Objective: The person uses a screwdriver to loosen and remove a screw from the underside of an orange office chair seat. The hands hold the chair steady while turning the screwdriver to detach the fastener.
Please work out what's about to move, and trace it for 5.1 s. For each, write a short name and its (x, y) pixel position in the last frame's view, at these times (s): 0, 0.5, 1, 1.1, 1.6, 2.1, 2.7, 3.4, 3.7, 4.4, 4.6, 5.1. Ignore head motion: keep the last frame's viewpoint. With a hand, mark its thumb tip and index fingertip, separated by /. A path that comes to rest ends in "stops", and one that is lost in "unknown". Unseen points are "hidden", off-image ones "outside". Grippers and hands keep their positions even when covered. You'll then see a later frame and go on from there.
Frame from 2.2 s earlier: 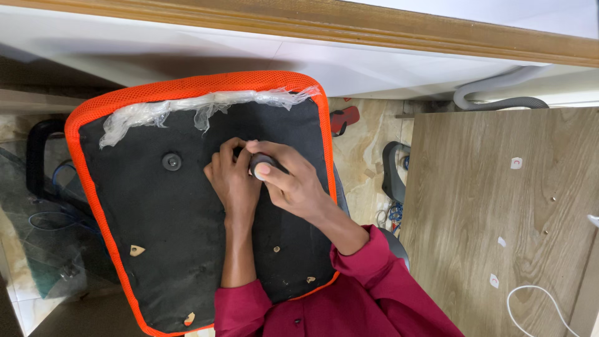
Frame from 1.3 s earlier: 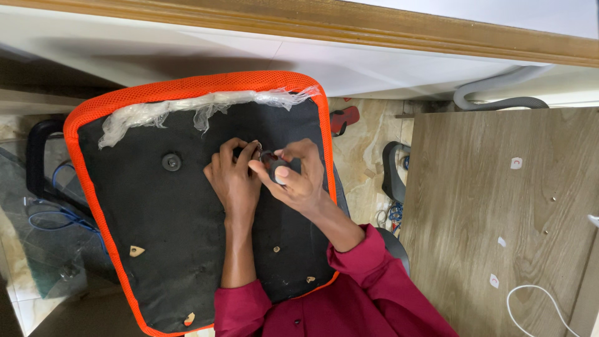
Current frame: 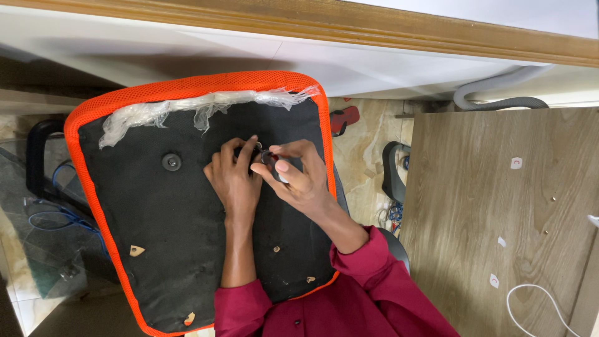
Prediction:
black-handled screwdriver with grey cap: (272, 165) hidden hidden hidden (272, 163) hidden hidden (283, 147) (290, 151) (276, 150) (276, 119) (265, 133)
right hand: (250, 165)/(275, 157) (236, 182)/(259, 192) (266, 195)/(272, 200) (275, 151)/(282, 172) (276, 141)/(267, 170) (251, 181)/(259, 196) (233, 243)/(234, 242) (291, 116)/(269, 148) (308, 132)/(269, 154) (258, 121)/(248, 153) (293, 77)/(271, 102) (246, 88)/(241, 132)

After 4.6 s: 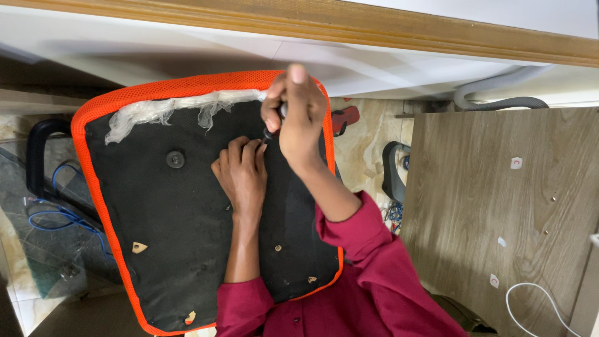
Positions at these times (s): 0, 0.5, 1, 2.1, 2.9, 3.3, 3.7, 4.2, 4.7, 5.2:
black-handled screwdriver with grey cap: (277, 119) (266, 133) (268, 138) (280, 133) (262, 157) (279, 148) hidden hidden hidden hidden
left hand: (262, 146)/(256, 141) (256, 153)/(253, 144) (260, 154)/(255, 145) (257, 152)/(257, 144) (257, 146)/(256, 142) (256, 153)/(256, 147) (259, 156)/(254, 148) (261, 156)/(257, 154) (261, 148)/(254, 143) (271, 161)/(261, 151)
right hand: (294, 78)/(272, 102) (247, 88)/(242, 132) (252, 118)/(242, 146) (304, 96)/(251, 133) (255, 119)/(235, 169) (293, 106)/(258, 134) (253, 124)/(238, 151) (251, 134)/(240, 158) (276, 93)/(251, 117) (223, 164)/(228, 173)

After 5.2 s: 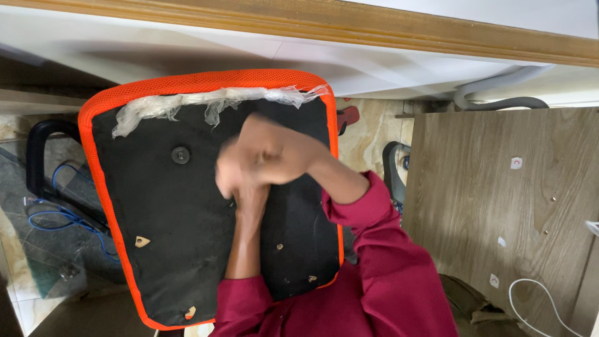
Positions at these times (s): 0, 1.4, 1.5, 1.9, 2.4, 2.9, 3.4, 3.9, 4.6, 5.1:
black-handled screwdriver with grey cap: hidden (271, 149) (271, 146) (269, 132) (269, 144) (271, 149) (269, 147) (268, 145) (266, 143) (267, 131)
left hand: (272, 160)/(262, 150) (266, 151)/(260, 146) (261, 153)/(259, 145) (267, 150)/(259, 147) (266, 152)/(260, 153) (267, 148)/(263, 151) (263, 146)/(259, 140) (266, 147)/(262, 143) (263, 152)/(260, 144) (265, 146)/(261, 145)
right hand: (225, 162)/(230, 171) (267, 119)/(249, 143) (256, 127)/(240, 150) (268, 105)/(247, 129) (242, 155)/(242, 161) (257, 165)/(252, 176) (253, 126)/(241, 150) (240, 107)/(226, 124) (252, 115)/(233, 132) (263, 98)/(245, 111)

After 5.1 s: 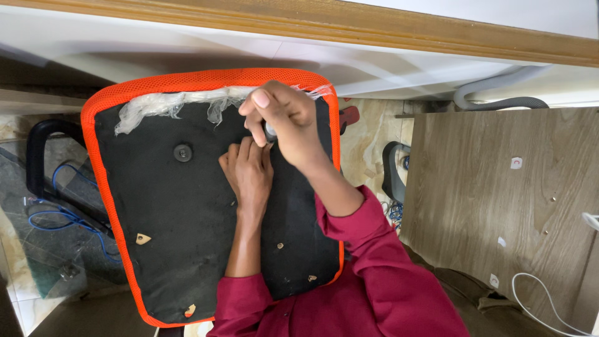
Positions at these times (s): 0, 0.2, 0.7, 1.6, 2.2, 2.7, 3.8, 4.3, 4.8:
black-handled screwdriver with grey cap: (270, 130) (269, 129) (268, 132) (266, 123) (283, 133) hidden hidden (277, 146) (274, 137)
left hand: (267, 145)/(262, 144) (262, 153)/(261, 144) (268, 144)/(263, 141) (267, 146)/(262, 140) (267, 146)/(263, 142) (256, 138)/(257, 135) (265, 145)/(262, 141) (267, 150)/(264, 143) (269, 148)/(262, 142)
right hand: (266, 97)/(248, 110) (240, 129)/(233, 144) (269, 106)/(253, 121) (271, 91)/(244, 109) (294, 95)/(260, 119) (230, 143)/(221, 162) (262, 138)/(240, 151) (280, 123)/(261, 140) (292, 109)/(262, 124)

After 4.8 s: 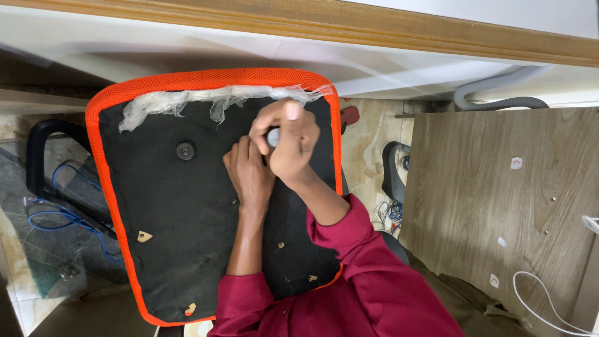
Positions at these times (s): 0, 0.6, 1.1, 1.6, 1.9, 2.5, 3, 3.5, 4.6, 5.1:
black-handled screwdriver with grey cap: (273, 138) (247, 136) (257, 133) (268, 130) (275, 129) (280, 130) (273, 136) hidden hidden (277, 154)
left hand: (268, 148)/(261, 142) (272, 143)/(259, 135) (265, 145)/(261, 140) (269, 146)/(265, 142) (268, 145)/(264, 142) (270, 148)/(266, 144) (271, 150)/(264, 144) (269, 157)/(264, 152) (269, 159)/(264, 153) (274, 159)/(264, 150)
right hand: (291, 110)/(262, 125) (214, 140)/(223, 145) (248, 145)/(237, 150) (275, 109)/(256, 120) (266, 101)/(247, 123) (278, 95)/(254, 130) (267, 113)/(253, 124) (263, 124)/(245, 131) (280, 131)/(257, 144) (291, 139)/(264, 133)

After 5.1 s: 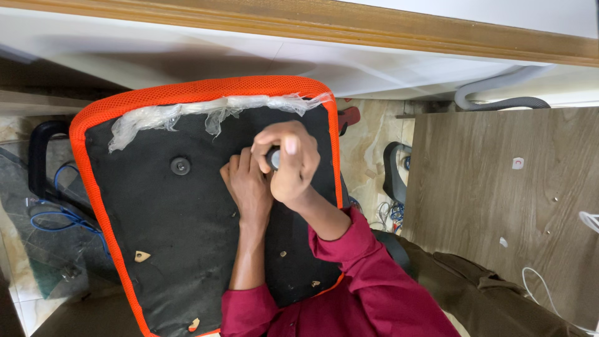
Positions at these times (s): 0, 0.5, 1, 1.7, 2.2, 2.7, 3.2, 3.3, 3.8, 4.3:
black-handled screwdriver with grey cap: (274, 158) (284, 160) (272, 174) (271, 170) (284, 175) (282, 167) (282, 173) (280, 171) (282, 174) (271, 187)
left hand: (271, 162)/(262, 152) (270, 162)/(265, 146) (276, 168)/(272, 159) (260, 167)/(255, 153) (261, 163)/(255, 153) (263, 162)/(260, 151) (260, 164)/(252, 153) (258, 165)/(254, 155) (255, 160)/(253, 153) (253, 164)/(252, 152)
right hand: (288, 143)/(261, 137) (263, 163)/(274, 154) (262, 177)/(257, 167) (261, 181)/(271, 173) (263, 177)/(282, 170) (273, 178)/(286, 167) (264, 179)/(283, 176) (270, 177)/(285, 173) (264, 180)/(276, 175) (268, 197)/(267, 194)

